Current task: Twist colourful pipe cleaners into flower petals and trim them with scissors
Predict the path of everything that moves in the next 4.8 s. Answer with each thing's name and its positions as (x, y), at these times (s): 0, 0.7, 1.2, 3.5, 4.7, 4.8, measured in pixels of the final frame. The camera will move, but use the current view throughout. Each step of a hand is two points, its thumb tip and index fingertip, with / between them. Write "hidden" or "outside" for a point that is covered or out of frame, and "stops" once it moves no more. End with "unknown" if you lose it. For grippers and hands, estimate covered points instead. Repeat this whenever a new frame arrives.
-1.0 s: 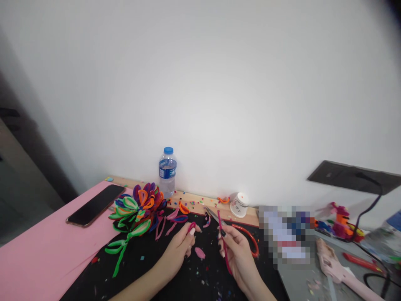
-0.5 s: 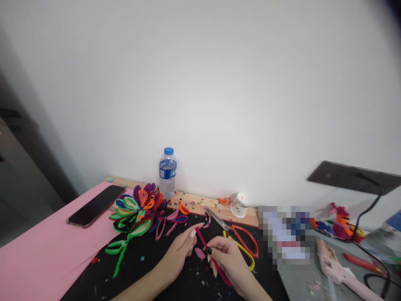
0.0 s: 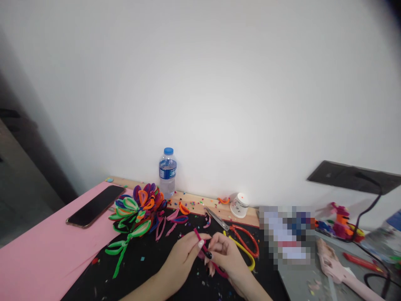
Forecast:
magenta pipe cleaners: (206, 250) (198, 238) (197, 234) (198, 247) (197, 231) (197, 231)
left hand: (202, 240)/(212, 236) (194, 231)/(200, 234) (193, 229)/(200, 234) (194, 254)/(191, 272) (191, 235)/(195, 238) (190, 234)/(194, 237)
right hand: (206, 253)/(211, 249) (202, 245)/(205, 241) (201, 239)/(203, 236) (197, 238)/(197, 237) (209, 225)/(211, 233) (209, 225)/(211, 234)

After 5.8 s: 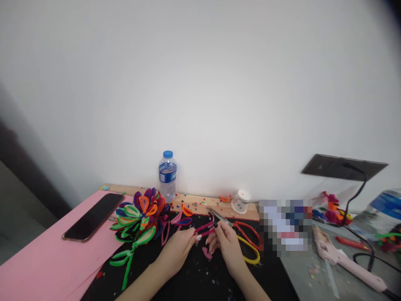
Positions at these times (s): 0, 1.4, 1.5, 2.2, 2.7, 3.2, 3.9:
left hand: (197, 234)/(198, 244) (199, 238)/(199, 251) (198, 238)/(200, 250) (198, 235)/(203, 241) (200, 234)/(205, 243) (203, 231)/(208, 247) (204, 233)/(204, 247)
right hand: (215, 223)/(214, 234) (211, 227)/(211, 234) stops

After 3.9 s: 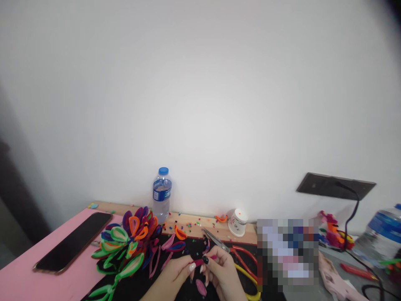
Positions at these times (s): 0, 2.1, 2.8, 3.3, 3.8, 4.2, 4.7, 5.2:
magenta pipe cleaners: (199, 263) (201, 260) (197, 258) (198, 261) (199, 262) (199, 265) (198, 281) (197, 285)
left hand: (197, 261)/(197, 279) (195, 259)/(196, 272) (190, 255)/(189, 274) (191, 256)/(187, 273) (194, 260)/(194, 274) (195, 262)/(192, 274) (194, 275)/(189, 280) (194, 286)/(190, 288)
right hand: (205, 257)/(208, 260) (199, 261)/(204, 263) (201, 259)/(199, 265) (201, 266)/(204, 261) (199, 264)/(200, 271) (200, 266)/(200, 269) (197, 281)/(198, 283) (193, 284)/(199, 289)

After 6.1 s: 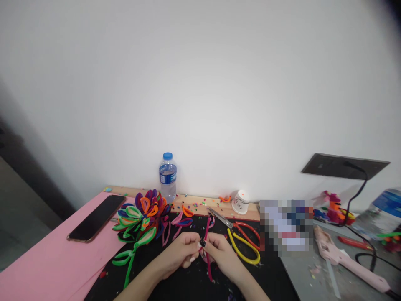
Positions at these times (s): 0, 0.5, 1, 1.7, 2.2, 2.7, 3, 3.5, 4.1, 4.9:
magenta pipe cleaners: (205, 245) (208, 242) (209, 243) (206, 239) (207, 238) (208, 239) (205, 233) (203, 235) (201, 236) (197, 236)
left hand: (204, 243)/(200, 252) (206, 242)/(203, 252) (204, 242)/(206, 254) (205, 240)/(203, 249) (206, 242)/(202, 251) (203, 245)/(201, 259) (202, 236)/(204, 246) (207, 242)/(205, 242) (205, 235)/(203, 239) (202, 232)/(199, 237)
right hand: (202, 241)/(205, 253) (205, 237)/(210, 250) (207, 235)/(214, 248) (207, 240)/(206, 243) (207, 237)/(211, 249) (205, 238)/(210, 252) (214, 227)/(212, 239) (205, 238)/(208, 234) (205, 241)/(204, 236) (204, 241)/(205, 251)

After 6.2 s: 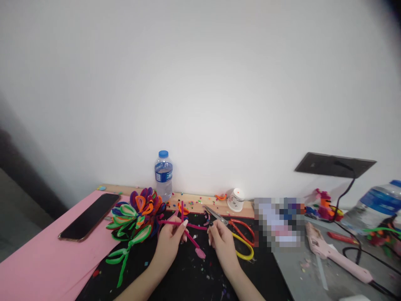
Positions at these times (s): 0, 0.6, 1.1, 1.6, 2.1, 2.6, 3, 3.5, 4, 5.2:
magenta pipe cleaners: (185, 226) (186, 227) (184, 226) (191, 228) (191, 235) (198, 247) (195, 236) (191, 230) (191, 227) (197, 230)
left hand: (188, 221)/(185, 233) (188, 223)/(185, 233) (187, 220)/(184, 232) (193, 227)/(196, 222) (194, 227)/(196, 232) (201, 238)/(196, 246) (195, 229)/(191, 240) (190, 223)/(187, 231) (191, 222)/(188, 230) (195, 227)/(190, 236)
right hand: (211, 223)/(211, 235) (195, 249)/(198, 259) (204, 236)/(206, 240) (206, 228)/(207, 237) (205, 230)/(207, 239) (208, 225)/(209, 236) (207, 225)/(206, 239) (201, 241)/(204, 235) (203, 238)/(202, 240) (209, 225)/(209, 237)

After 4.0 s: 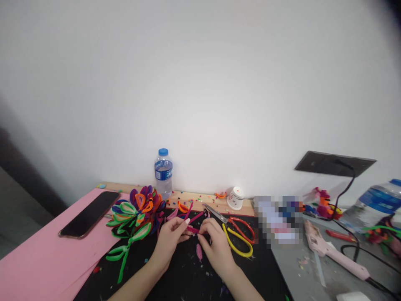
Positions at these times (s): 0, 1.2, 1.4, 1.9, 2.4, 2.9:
left hand: (191, 220)/(188, 228) (194, 225)/(190, 233) (193, 223)/(189, 232) (194, 226)/(190, 237) stops
right hand: (203, 235)/(201, 237) (208, 223)/(209, 235) stops

